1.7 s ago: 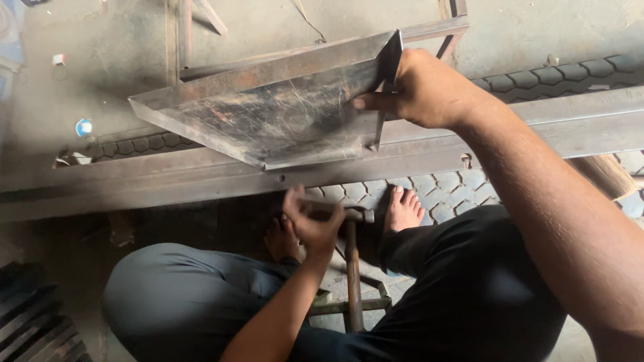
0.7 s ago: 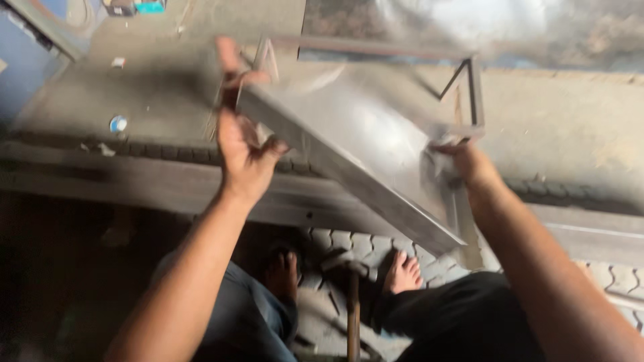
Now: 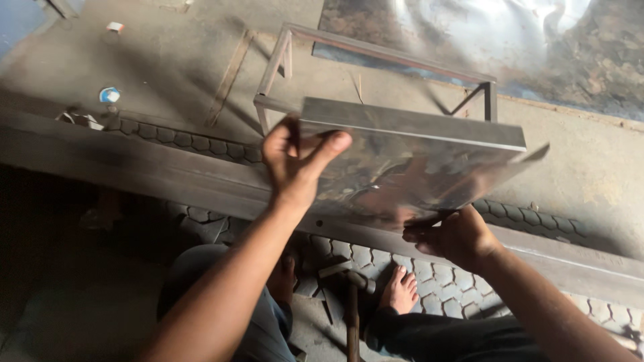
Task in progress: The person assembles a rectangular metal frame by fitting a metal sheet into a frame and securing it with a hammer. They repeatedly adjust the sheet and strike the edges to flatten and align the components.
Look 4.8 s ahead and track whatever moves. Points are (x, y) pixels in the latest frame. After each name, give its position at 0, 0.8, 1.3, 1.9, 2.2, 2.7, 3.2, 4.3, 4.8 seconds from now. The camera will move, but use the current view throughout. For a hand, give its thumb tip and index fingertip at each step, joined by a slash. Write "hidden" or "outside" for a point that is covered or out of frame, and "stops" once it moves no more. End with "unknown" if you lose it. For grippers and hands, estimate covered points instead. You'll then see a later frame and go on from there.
shallow sheet-metal tray: (408, 169) (388, 167) (388, 167) (385, 179) (384, 187) (384, 180) (390, 177) (379, 173) (424, 142)
left hand: (340, 139)/(318, 140) (331, 121)/(308, 132) (316, 114)/(317, 128) (394, 159)/(355, 112) (393, 160)/(348, 124) (376, 153)/(319, 71) (345, 117)/(329, 118) (302, 95)/(306, 110) (272, 97)/(317, 91)
right hand: (446, 195)/(413, 218) (464, 190)/(424, 200) (445, 181)/(462, 151) (386, 139)/(409, 117) (385, 145)/(403, 130) (392, 159)/(433, 111) (436, 171)/(474, 154) (439, 213)/(440, 205) (472, 193)/(471, 183)

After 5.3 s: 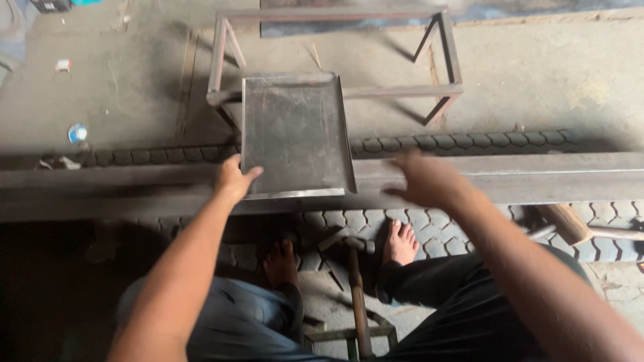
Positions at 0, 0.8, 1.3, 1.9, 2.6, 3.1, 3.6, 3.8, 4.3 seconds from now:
shallow sheet-metal tray: (295, 136) (291, 129) (293, 120) (294, 119) (290, 118) (289, 119) (291, 125) stops
ball-peen hammer: (357, 292) (398, 284) (391, 208) (374, 221) (389, 197) (376, 226) (378, 205) (373, 202) (373, 199)
left hand: (262, 167)/(244, 152) (325, 221)/(321, 154) (326, 208)/(328, 141) (327, 206)/(329, 141) (324, 207)/(324, 141) (324, 207)/(325, 141) (327, 214)/(326, 148) (326, 215)/(327, 148) (321, 218)/(327, 152)
right hand: (382, 192)/(383, 157) (385, 261)/(378, 274) (408, 198)/(384, 222) (385, 210)/(365, 237) (397, 194)/(373, 217) (384, 218)/(363, 242) (391, 200)/(371, 224) (384, 199)/(363, 222) (384, 191)/(364, 215)

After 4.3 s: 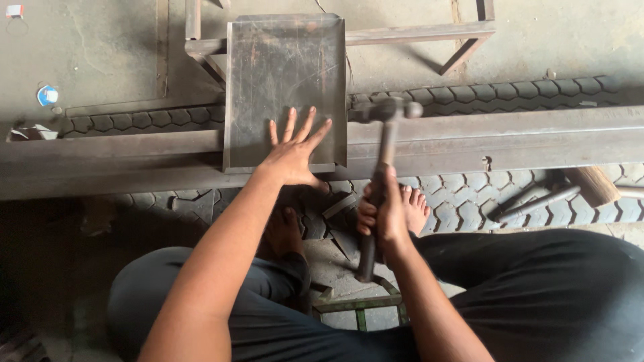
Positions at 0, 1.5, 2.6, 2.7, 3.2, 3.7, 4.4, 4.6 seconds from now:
shallow sheet-metal tray: (286, 94) (297, 108) (304, 113) (304, 111) (303, 110) (298, 96) (299, 103) (290, 97)
ball-peen hammer: (380, 184) (417, 173) (508, 183) (500, 189) (505, 206) (531, 214) (423, 230) (420, 228)
left hand: (322, 197)/(328, 121) (295, 139)/(280, 131) (348, 186)/(357, 119) (348, 186)/(357, 118) (350, 181)/(355, 111) (341, 167)/(341, 93) (346, 166)/(336, 96) (339, 160)/(330, 90)
right hand: (393, 169)/(369, 195) (438, 166)/(401, 189) (440, 229)/(473, 209) (445, 228)/(468, 206) (443, 256)/(482, 229) (522, 224)/(502, 208) (440, 201)/(410, 222) (444, 197)/(410, 217)

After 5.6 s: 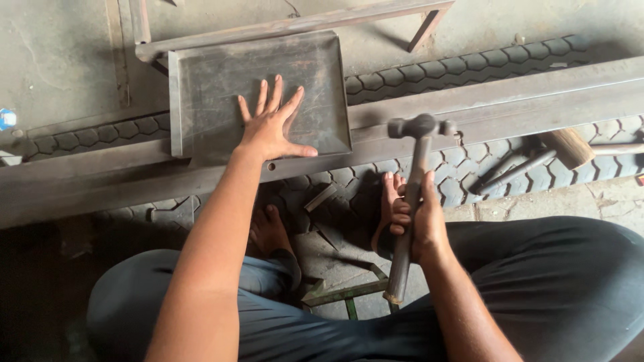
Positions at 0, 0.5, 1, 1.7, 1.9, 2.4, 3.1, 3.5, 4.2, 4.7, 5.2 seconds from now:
shallow sheet-metal tray: (261, 98) (259, 101) (263, 105) (261, 103) (261, 101) (265, 125) (280, 107) (270, 104) (270, 98) stops
ball-peen hammer: (412, 204) (356, 207) (353, 196) (348, 165) (350, 196) (379, 274) (399, 275) (416, 245) (377, 250) (360, 240) (368, 208)
left hand: (313, 164)/(301, 90) (309, 165)/(301, 91) (317, 170)/(306, 95) (315, 169)/(305, 97) (311, 163)/(303, 109) (289, 195)/(303, 109) (296, 172)/(272, 90) (313, 183)/(297, 94) (312, 179)/(298, 90) (306, 181)/(294, 89) (310, 174)/(291, 84)
right hand: (434, 173)/(403, 192) (335, 214)/(346, 180) (327, 188)/(344, 164) (322, 141)/(341, 129) (332, 194)/(338, 181) (371, 284)/(369, 267) (391, 287)/(383, 262) (435, 214)/(406, 230) (395, 211)/(374, 236) (378, 203)/(355, 229) (390, 182)/(361, 204)

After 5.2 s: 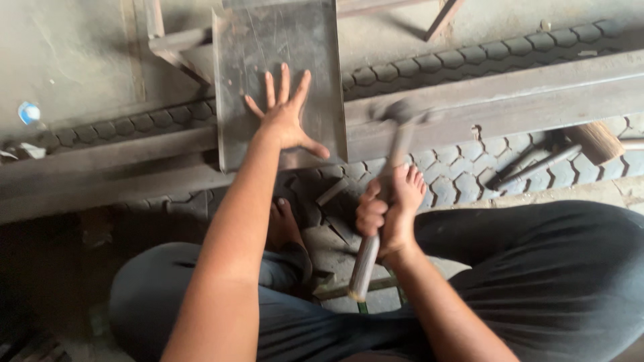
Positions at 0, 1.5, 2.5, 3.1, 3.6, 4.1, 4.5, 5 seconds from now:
shallow sheet-metal tray: (281, 83) (277, 83) (287, 130) (285, 146) (279, 152) stops
ball-peen hammer: (382, 196) (371, 158) (399, 157) (399, 154) (404, 142) (395, 142) (375, 150) (373, 137)
left hand: (324, 163)/(305, 71) (320, 163)/(302, 72) (334, 150)/(309, 100) (322, 113)/(305, 79) (321, 124)/(309, 89) (318, 122)/(303, 87) stops
right hand: (405, 169)/(375, 192) (396, 131)/(363, 154) (430, 128)/(393, 151) (424, 133)/(390, 150) (435, 126)/(398, 142) (424, 127)/(390, 141) (400, 125)/(370, 146) (399, 108)/(372, 128)

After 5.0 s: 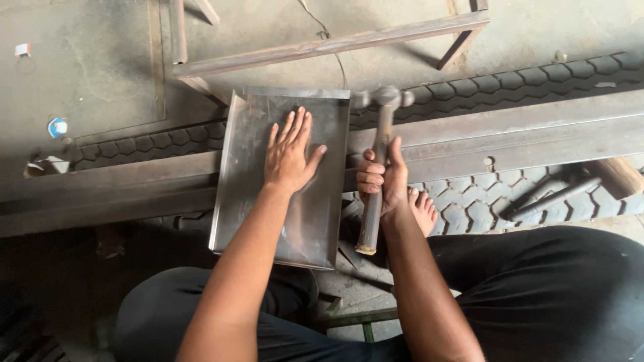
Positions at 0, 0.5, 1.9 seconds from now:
ball-peen hammer: (377, 166) (376, 190) (373, 255)
right hand: (404, 138)/(376, 157) (400, 166)/(371, 186) (360, 249)/(375, 238)

